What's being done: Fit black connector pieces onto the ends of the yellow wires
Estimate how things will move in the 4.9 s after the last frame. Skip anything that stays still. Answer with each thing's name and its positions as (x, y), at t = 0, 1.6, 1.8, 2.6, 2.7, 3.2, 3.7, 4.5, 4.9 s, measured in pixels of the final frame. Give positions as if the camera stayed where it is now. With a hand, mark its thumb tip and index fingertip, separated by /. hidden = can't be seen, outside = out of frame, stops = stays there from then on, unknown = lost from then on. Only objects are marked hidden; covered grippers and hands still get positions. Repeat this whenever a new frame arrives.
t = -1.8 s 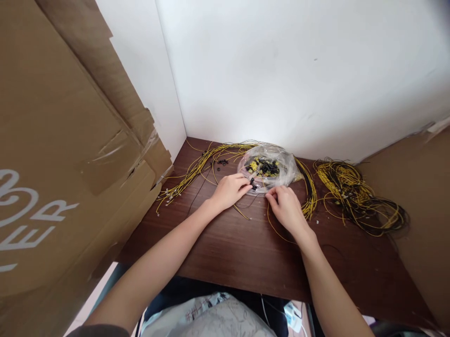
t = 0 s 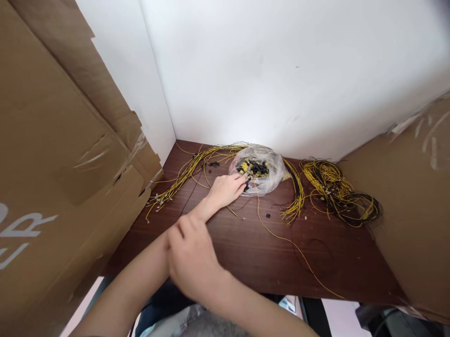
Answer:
yellow wire: (292, 243) (292, 243) (292, 243) (292, 243) (292, 243) (292, 243) (267, 229) (268, 229) (248, 183)

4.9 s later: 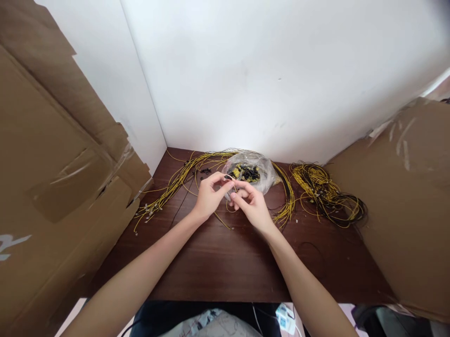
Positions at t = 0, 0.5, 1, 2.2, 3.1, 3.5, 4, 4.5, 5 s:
yellow wire: (239, 190) (234, 190) (247, 182) (293, 244) (302, 228) (302, 228) (305, 232) stops
small black connector: (228, 177) (226, 172) (212, 168) (226, 208) (194, 207) stops
left hand: (234, 182)/(234, 184) (233, 179)/(232, 177) (199, 156)/(197, 160) (218, 216)/(217, 221) (199, 205)/(196, 207) (220, 201)/(218, 202) (230, 201)/(233, 203) (187, 177)/(187, 176) (181, 174)/(182, 176)
right hand: (233, 194)/(231, 185) (234, 198)/(225, 191) (269, 187)/(259, 194) (350, 232)/(351, 233) (327, 233)/(328, 234) (323, 230)/(323, 222) (261, 201)/(253, 199) (233, 197)/(227, 199) (231, 198)/(227, 201)

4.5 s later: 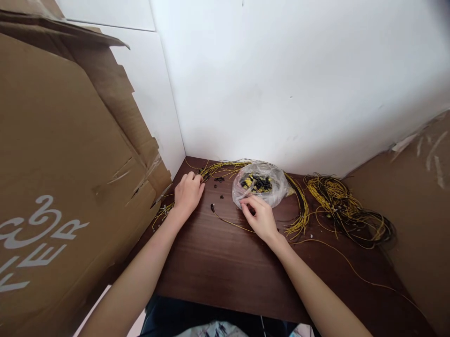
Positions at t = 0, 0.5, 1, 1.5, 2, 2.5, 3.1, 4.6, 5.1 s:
yellow wire: hidden hidden hidden (199, 197) (209, 188) (213, 200) (223, 191) (242, 197) (225, 226)
left hand: (202, 183)/(202, 182) (198, 180)/(198, 182) (200, 180)/(201, 182) (205, 176)/(208, 166) (207, 177)/(210, 164) (212, 184)/(216, 176) (206, 183)/(207, 177) (214, 185)/(218, 185) (214, 186)/(218, 184)
right hand: (245, 204)/(239, 206) (243, 206)/(239, 208) (242, 206)/(238, 208) (241, 207)/(237, 208) (223, 227)/(212, 222) (225, 222)/(215, 218) (240, 209)/(235, 197) (271, 207)/(268, 200) (229, 217)/(229, 220)

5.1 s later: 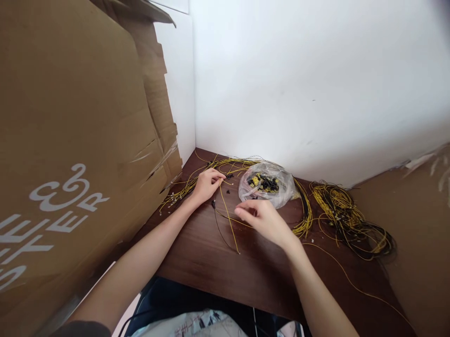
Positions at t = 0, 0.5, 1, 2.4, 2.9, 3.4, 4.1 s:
yellow wire: (229, 220) (214, 210) (223, 215) (177, 260) (146, 196) (155, 200) (166, 183)
right hand: (238, 211)/(236, 215) (214, 238)/(207, 239) (215, 250)/(215, 235) unknown

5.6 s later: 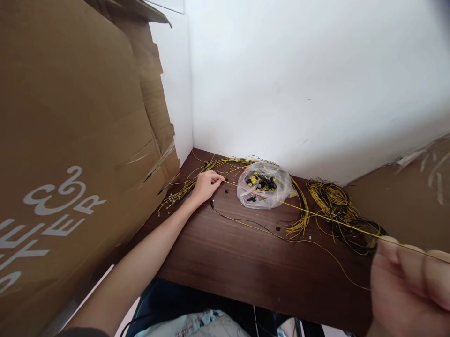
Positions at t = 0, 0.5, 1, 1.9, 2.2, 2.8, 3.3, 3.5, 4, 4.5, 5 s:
yellow wire: (309, 212) (306, 232) (311, 237) (323, 246) (322, 247) (324, 246) (324, 248) stops
small black connector: (212, 204) (212, 204) hidden hidden hidden hidden (240, 192) (241, 193) (242, 192) (243, 194) (245, 195)
left hand: (222, 180)/(226, 180) (217, 181)/(227, 178) (242, 213)/(246, 209) (238, 202)/(242, 206) (237, 203)/(238, 204) (239, 198)/(236, 200) (241, 195)/(248, 187) (243, 195)/(248, 186) (245, 192)/(243, 189) (248, 196)/(245, 190) (249, 196)/(246, 193)

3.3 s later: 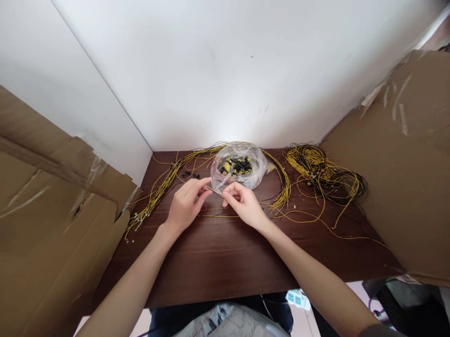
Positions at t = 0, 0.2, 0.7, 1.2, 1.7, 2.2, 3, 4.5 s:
left hand: (210, 193)/(213, 182) (210, 193)/(214, 181) (212, 189)/(211, 186) (215, 193)/(213, 186) (216, 193)/(214, 188) (216, 192)/(214, 189) (219, 198)/(219, 194) (216, 194)/(214, 187)

